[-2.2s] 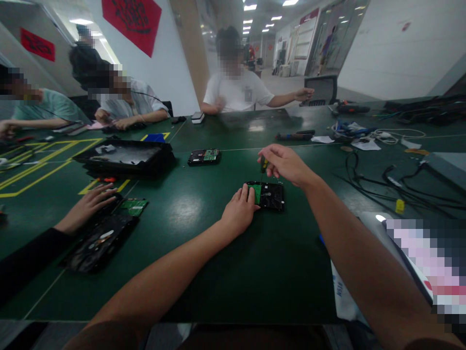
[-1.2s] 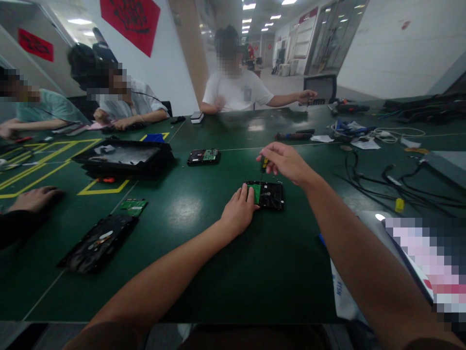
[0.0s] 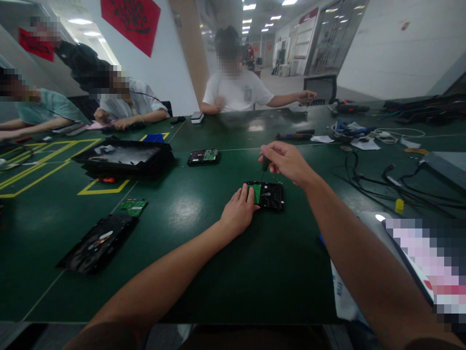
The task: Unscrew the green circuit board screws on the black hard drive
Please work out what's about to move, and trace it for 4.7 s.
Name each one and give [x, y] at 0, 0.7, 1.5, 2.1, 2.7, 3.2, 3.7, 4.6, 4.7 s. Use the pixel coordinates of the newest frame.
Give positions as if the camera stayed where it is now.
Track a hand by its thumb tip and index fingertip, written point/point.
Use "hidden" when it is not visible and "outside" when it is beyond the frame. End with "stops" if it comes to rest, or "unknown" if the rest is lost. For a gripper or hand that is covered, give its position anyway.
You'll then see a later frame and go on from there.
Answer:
yellow and black screwdriver: [266, 164] [274, 144] [262, 160] [287, 164] [237, 166] [239, 180] [240, 183] stops
left hand: [257, 205]/[253, 188] [258, 205]/[252, 185] [321, 319]/[328, 284] [274, 185]/[275, 170] [237, 170]/[237, 167] [247, 188]/[243, 192] [249, 191]/[244, 195] stops
right hand: [261, 146]/[263, 156] [286, 109]/[276, 127] [266, 148]/[268, 151] [278, 163]/[283, 164] [288, 170]/[285, 172] [280, 178]/[278, 180] [287, 179]/[285, 181] [284, 202]/[290, 190] [302, 209]/[310, 196]

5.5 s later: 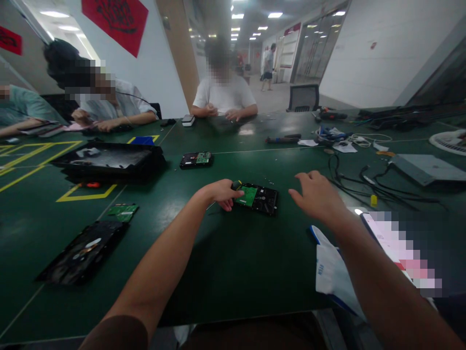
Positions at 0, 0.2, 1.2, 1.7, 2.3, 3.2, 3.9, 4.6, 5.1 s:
right hand: [291, 189]/[294, 178] [278, 183]/[278, 181] [274, 180]/[274, 180] [272, 175]/[272, 175] [253, 186]/[250, 187] [250, 188]/[248, 189] [248, 188]/[247, 190] [252, 183]/[250, 185] [252, 183]/[252, 184]

